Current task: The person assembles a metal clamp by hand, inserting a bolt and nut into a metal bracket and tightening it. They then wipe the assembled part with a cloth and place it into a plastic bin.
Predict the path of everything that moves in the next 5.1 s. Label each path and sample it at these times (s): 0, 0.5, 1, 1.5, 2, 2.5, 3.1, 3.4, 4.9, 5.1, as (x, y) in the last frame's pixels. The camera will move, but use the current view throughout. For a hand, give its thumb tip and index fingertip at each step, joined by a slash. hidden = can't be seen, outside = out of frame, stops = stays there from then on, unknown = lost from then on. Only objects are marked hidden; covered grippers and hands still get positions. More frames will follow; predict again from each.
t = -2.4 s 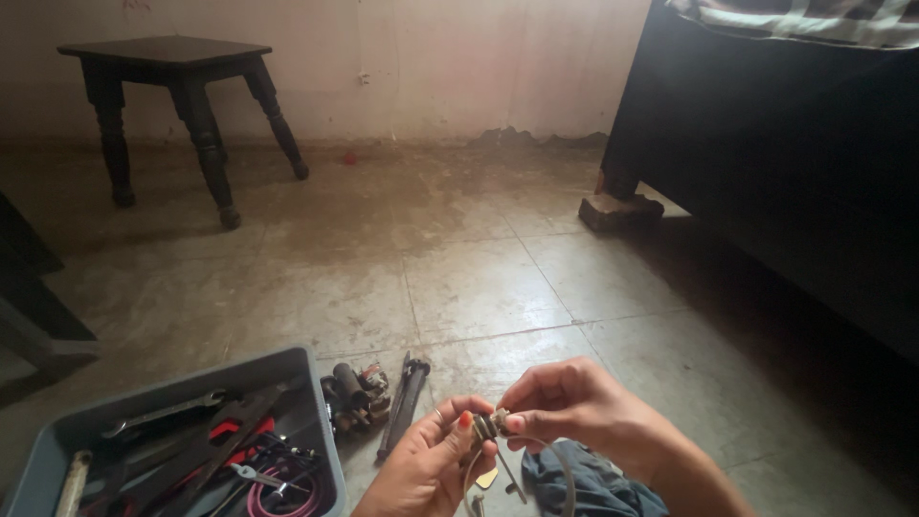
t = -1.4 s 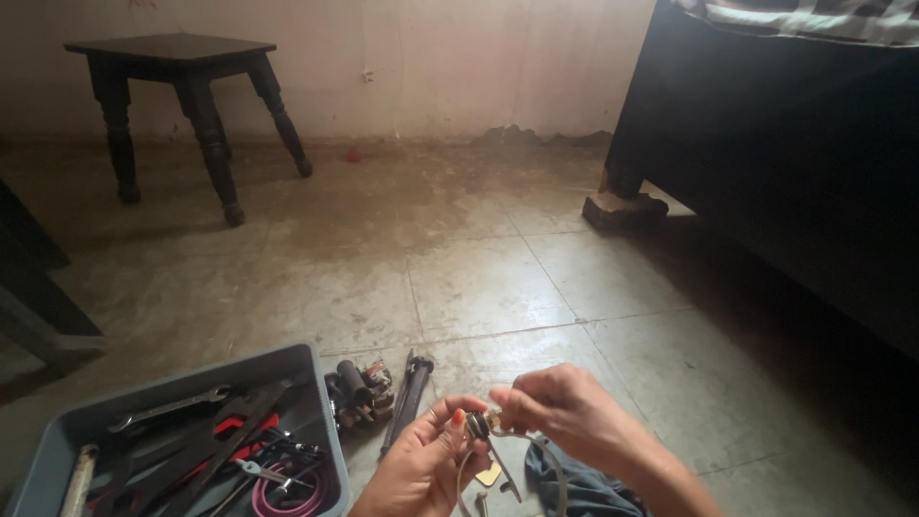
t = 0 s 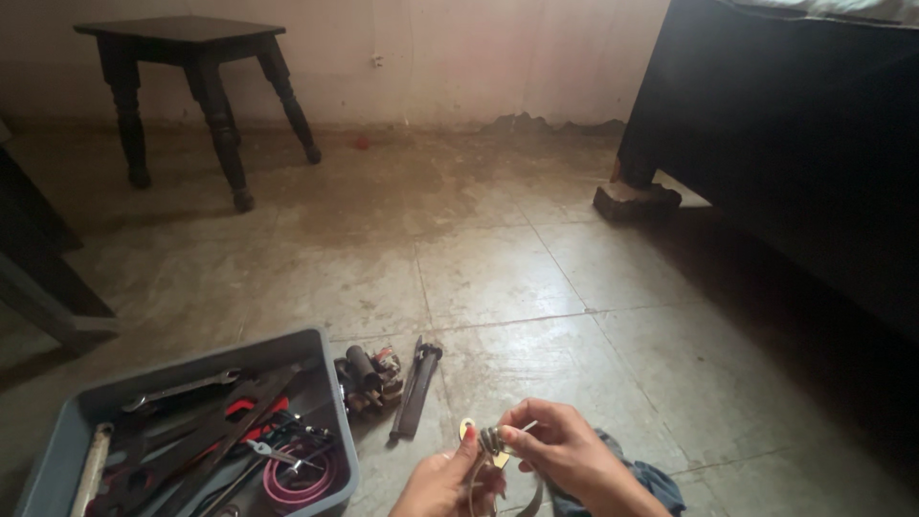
metal ring clamp with bolt: (503, 471) (505, 470) (497, 472) (495, 472) (494, 473) (494, 475) (501, 470) (501, 465) (493, 450) (491, 447)
left hand: (470, 429)/(489, 457) (468, 426)/(492, 425) (473, 414)/(490, 414) (473, 413)/(491, 411) (475, 413)/(490, 409) (478, 411)/(490, 405) (482, 407)/(496, 403) (478, 400)/(491, 395) (494, 409)/(498, 377) (498, 414)/(503, 374)
right hand: (503, 431)/(501, 436) (494, 415)/(499, 414) (494, 418)/(501, 428) (493, 416)/(499, 426) (487, 416)/(500, 419) (491, 415)/(500, 415) (494, 401)/(505, 415) (502, 414)/(497, 401) (506, 400)/(506, 380) (503, 398)/(507, 385)

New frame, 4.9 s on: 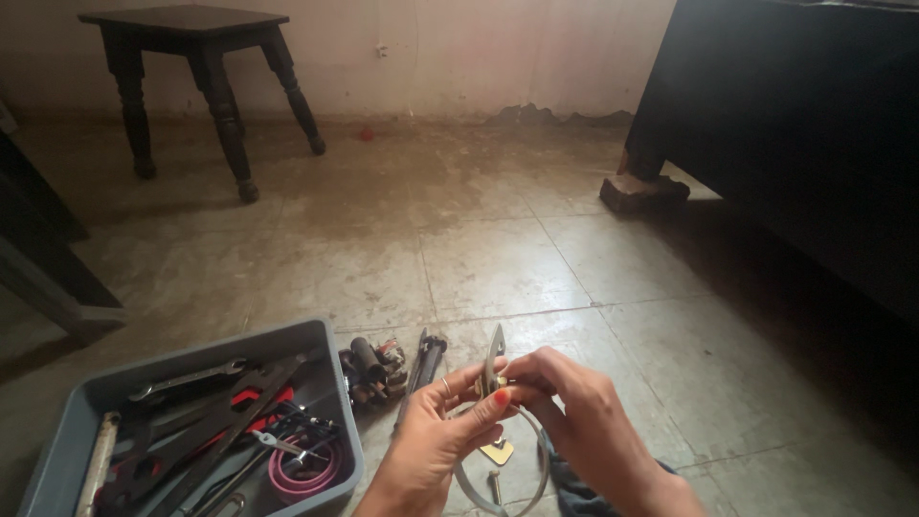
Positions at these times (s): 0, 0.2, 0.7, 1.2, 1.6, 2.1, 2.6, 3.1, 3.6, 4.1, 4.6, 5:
metal ring clamp with bolt: (500, 442) (497, 439) (494, 437) (497, 435) (502, 435) (505, 432) (505, 432) (505, 431) (504, 431) (510, 426) (507, 432) (499, 430)
left hand: (501, 402)/(505, 370) (505, 407)/(509, 367) (498, 412)/(505, 377) (493, 390)/(505, 366) (506, 393)/(513, 361) (494, 373)/(510, 361) (494, 380)/(509, 367) (479, 362)/(509, 358) (484, 370)/(503, 356) (482, 366)/(499, 349) (489, 357)/(508, 361) (478, 357)/(497, 367)
right hand: (513, 393)/(513, 373) (510, 390)/(514, 378) (506, 402)/(505, 383) (504, 393)/(504, 373) (505, 382)/(505, 383) (513, 386)/(507, 366) (508, 387)/(510, 375) (514, 379)/(512, 358) (508, 377)/(504, 373) (511, 371)/(505, 369) (517, 387)/(506, 378) (511, 392)/(503, 374)

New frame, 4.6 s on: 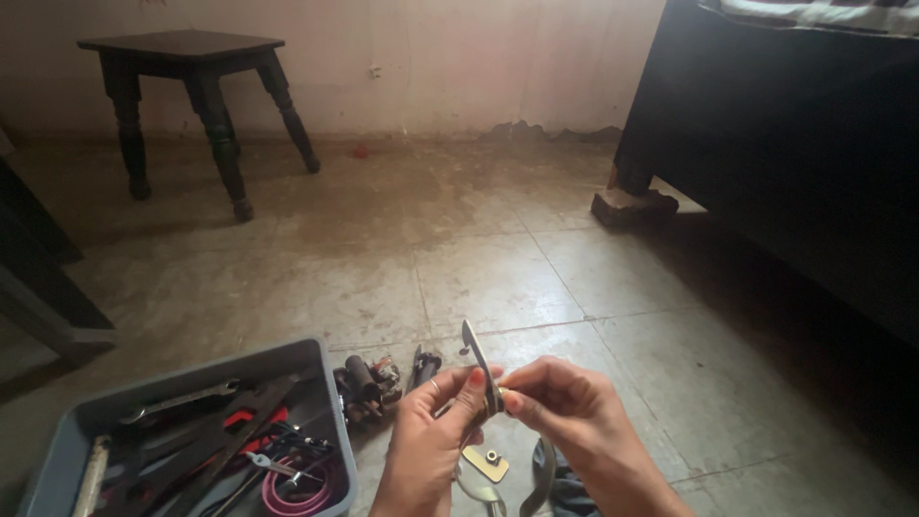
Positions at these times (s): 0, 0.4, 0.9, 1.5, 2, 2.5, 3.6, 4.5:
right hand: (507, 400)/(496, 391) (501, 405)/(493, 387) (504, 401)/(496, 381) (492, 409)/(492, 384) (485, 405)/(506, 396) (493, 395)/(500, 378) (496, 403)/(489, 386) (503, 399)/(499, 392)

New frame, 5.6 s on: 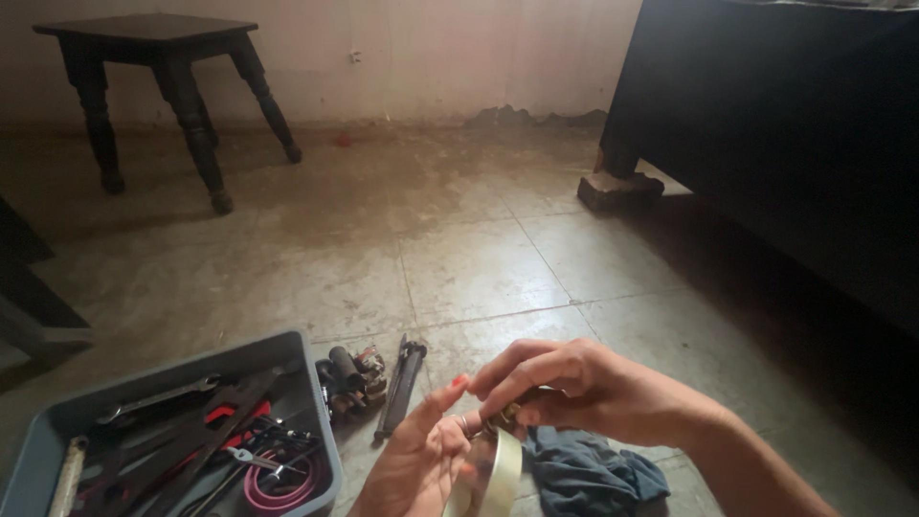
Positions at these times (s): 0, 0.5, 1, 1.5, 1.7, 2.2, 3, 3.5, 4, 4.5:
metal ring clamp with bolt: (491, 460) (458, 452) (437, 434) (435, 428) (445, 421) (435, 411) (425, 427) (417, 436) stops
flat brass plate with hole: (465, 447) (465, 447) (465, 447) (465, 447) (465, 447) (465, 447) (468, 452) (480, 478) (484, 489) (489, 500)
loose metal bolt: (475, 493) (475, 493) (475, 493) (475, 493) (475, 493) (475, 493) (502, 475) (513, 468) hidden hidden
small metal nut: (476, 444) (476, 444) (476, 444) (476, 444) (476, 444) (476, 444) (482, 462) (494, 471) hidden hidden
left hand: (463, 383)/(508, 401) (459, 395)/(492, 410) (444, 402)/(465, 388) (402, 379)/(409, 385) (428, 387)/(429, 388) (389, 382)/(405, 384) (385, 390)/(400, 394) (378, 400)/(389, 409) stops
right hand: (522, 424)/(484, 415) (496, 418)/(472, 401) (491, 386)/(474, 365) (467, 412)/(451, 388) (471, 406)/(451, 381) (485, 397)/(468, 379) (492, 490)/(484, 474) (504, 470)/(501, 454) (476, 508)/(462, 467) outside/(483, 471)

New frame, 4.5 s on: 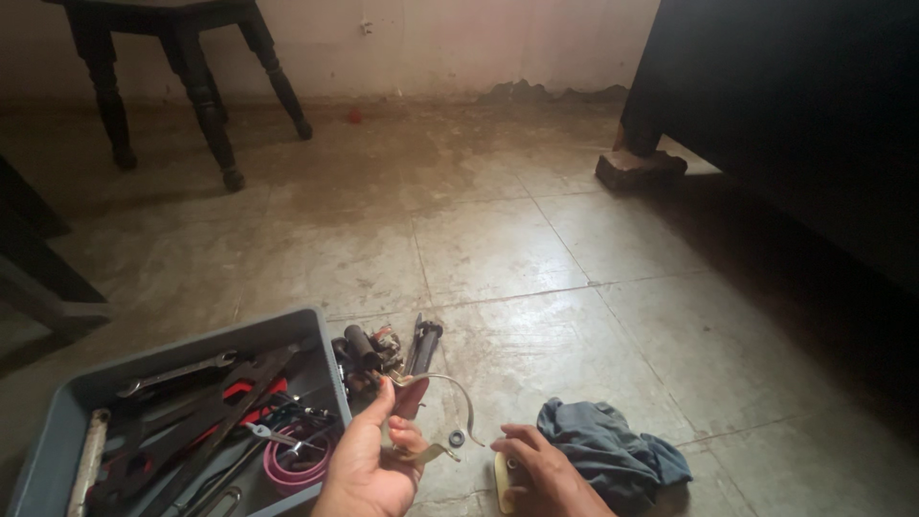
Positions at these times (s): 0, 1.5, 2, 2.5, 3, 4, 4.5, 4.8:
metal ring clamp with bolt: (431, 415) (404, 410) (420, 405) (482, 408) (491, 418) (498, 416) (457, 377) (485, 371)
flat brass plate with hole: (505, 481) (477, 407) (507, 400) (523, 340) hidden hidden (488, 394) (527, 382)
left hand: (383, 379)/(402, 384) (368, 380)/(391, 388) (399, 370)/(409, 371) (467, 371)/(493, 376) (472, 372)/(498, 366) (483, 360)/(508, 356) (422, 343)/(432, 338) (466, 367)/(472, 357)
right hand: (508, 499)/(494, 450) (485, 404)/(465, 406) (503, 377)/(482, 361) (501, 378)/(504, 360) (501, 368)/(507, 368) (507, 366)/(511, 369) (493, 377)/(485, 397) (525, 350)/(515, 378)

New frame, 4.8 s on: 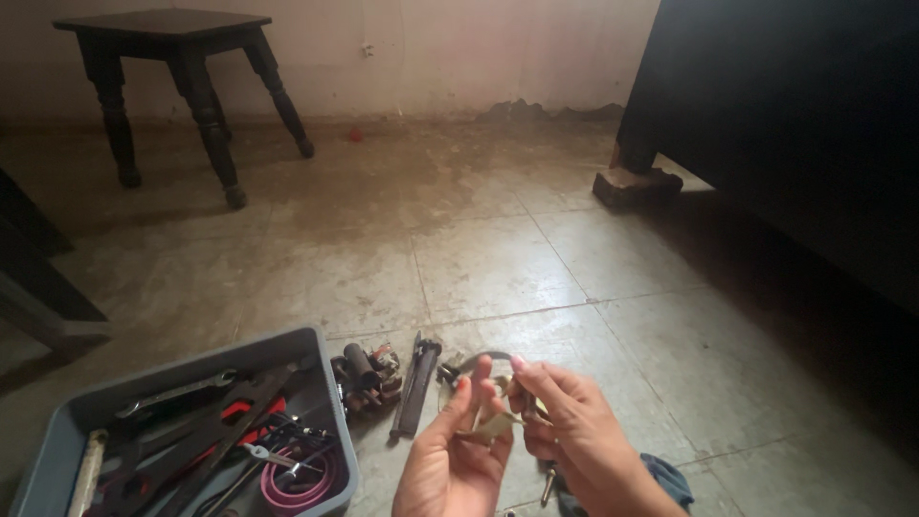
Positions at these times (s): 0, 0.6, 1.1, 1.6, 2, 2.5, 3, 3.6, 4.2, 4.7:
metal ring clamp with bolt: (485, 391) (452, 393) (438, 379) (435, 378) (427, 385) (396, 399) (404, 396) (405, 398) (419, 401) (422, 438)
flat brass plate with hole: (526, 402) (536, 366) (524, 381) (515, 395) (512, 410) (519, 430) hidden hidden (498, 427) (487, 434)
left hand: (467, 387)/(473, 377) (458, 412)/(455, 402) (445, 388)/(442, 369) (445, 387)/(432, 362) (445, 388)/(413, 368) (404, 407)/(391, 386) (395, 397)/(406, 391) (396, 396)/(404, 392) (423, 405)/(402, 392) (396, 396)/(406, 414)
right hand: (525, 370)/(515, 397) (543, 375)/(531, 360) (504, 400)/(497, 389) (493, 407)/(492, 351) (494, 431)/(478, 408) (494, 453)/(475, 449) outside outside (469, 411)/(459, 396) (463, 423)/(455, 409)

